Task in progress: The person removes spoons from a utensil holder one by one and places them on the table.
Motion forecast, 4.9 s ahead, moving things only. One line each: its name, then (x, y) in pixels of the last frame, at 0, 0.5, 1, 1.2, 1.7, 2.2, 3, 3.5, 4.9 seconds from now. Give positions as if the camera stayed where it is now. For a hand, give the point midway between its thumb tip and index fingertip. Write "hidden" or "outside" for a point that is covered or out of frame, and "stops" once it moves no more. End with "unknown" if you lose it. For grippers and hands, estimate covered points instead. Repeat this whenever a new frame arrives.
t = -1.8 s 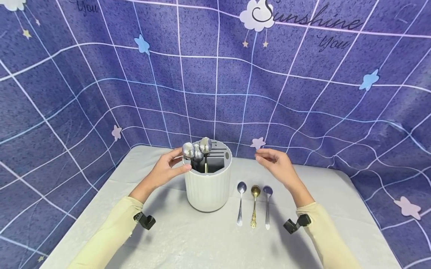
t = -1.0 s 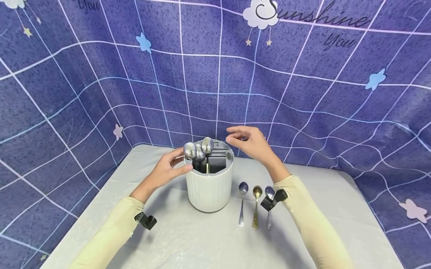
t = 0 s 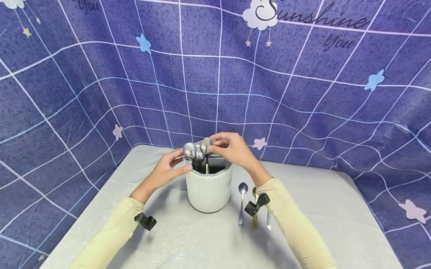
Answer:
spoon with pale yellow handle: (207, 156) (208, 157) (208, 157) (208, 156) (209, 152) (207, 145) (218, 130) (244, 130) (275, 174)
right hand: (204, 144) (206, 146) (206, 147) (206, 145) (208, 138) (206, 128) (218, 110) (245, 110) (275, 152)

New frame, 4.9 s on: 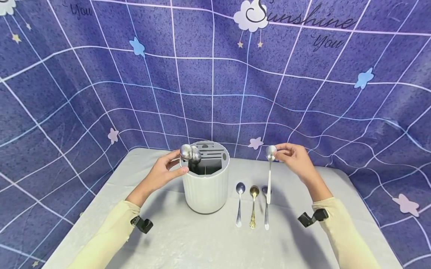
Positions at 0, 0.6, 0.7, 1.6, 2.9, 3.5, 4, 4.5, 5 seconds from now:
spoon with pale yellow handle: (270, 173) (276, 190) (277, 192) (279, 205) (279, 209) stops
right hand: (270, 151) (276, 166) (276, 168) (275, 183) (276, 188) (281, 188) (273, 163) (245, 143) (216, 138)

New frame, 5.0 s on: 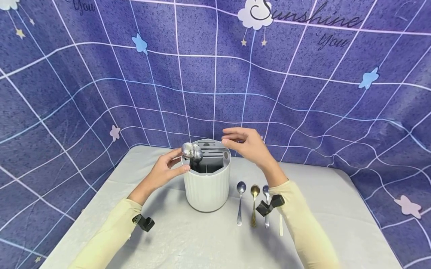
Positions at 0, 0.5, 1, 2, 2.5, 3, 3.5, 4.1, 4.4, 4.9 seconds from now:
spoon with thick white handle: (197, 154) (197, 154) (198, 154) (201, 155) (202, 156) (203, 156) (204, 153) (205, 148) (203, 144) (205, 136)
right hand: (218, 137) (199, 142) (194, 147) (198, 152) (200, 153) (201, 150) (203, 142) (202, 131) (202, 125) (203, 116)

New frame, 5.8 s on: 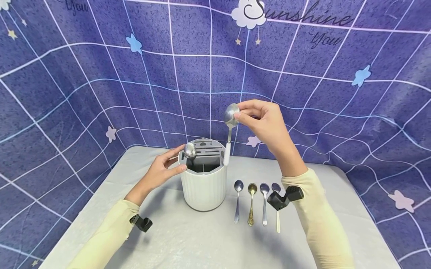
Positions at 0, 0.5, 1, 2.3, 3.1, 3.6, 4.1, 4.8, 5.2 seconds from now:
spoon with thick white handle: (230, 134) (245, 140) (257, 149) (283, 175) (301, 192) (302, 202) (301, 202) (297, 204) (296, 205)
right hand: (230, 113) (247, 119) (258, 129) (279, 156) (287, 173) (288, 180) (286, 181) (284, 185) (286, 188)

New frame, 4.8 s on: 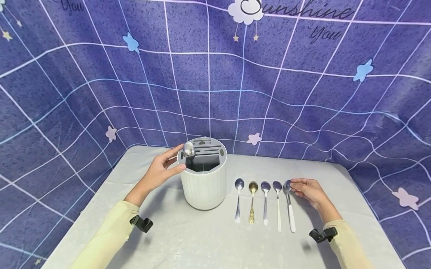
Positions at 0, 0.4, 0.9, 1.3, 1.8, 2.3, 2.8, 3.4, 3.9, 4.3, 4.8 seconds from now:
right hand: (285, 184) (287, 186) (294, 185) (282, 169) (249, 152) (213, 142) (192, 141) (187, 146) (188, 150) (190, 150) (195, 141)

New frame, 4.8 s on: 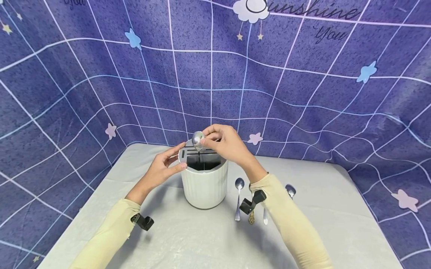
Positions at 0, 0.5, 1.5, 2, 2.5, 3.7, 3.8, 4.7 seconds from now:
long all-steel spoon: (199, 149) (198, 141) (209, 128) (226, 128) (250, 134) (291, 173) (293, 176) (307, 197)
right hand: (197, 140) (197, 126) (207, 107) (226, 106) (251, 113) (293, 149) (295, 151) (303, 174)

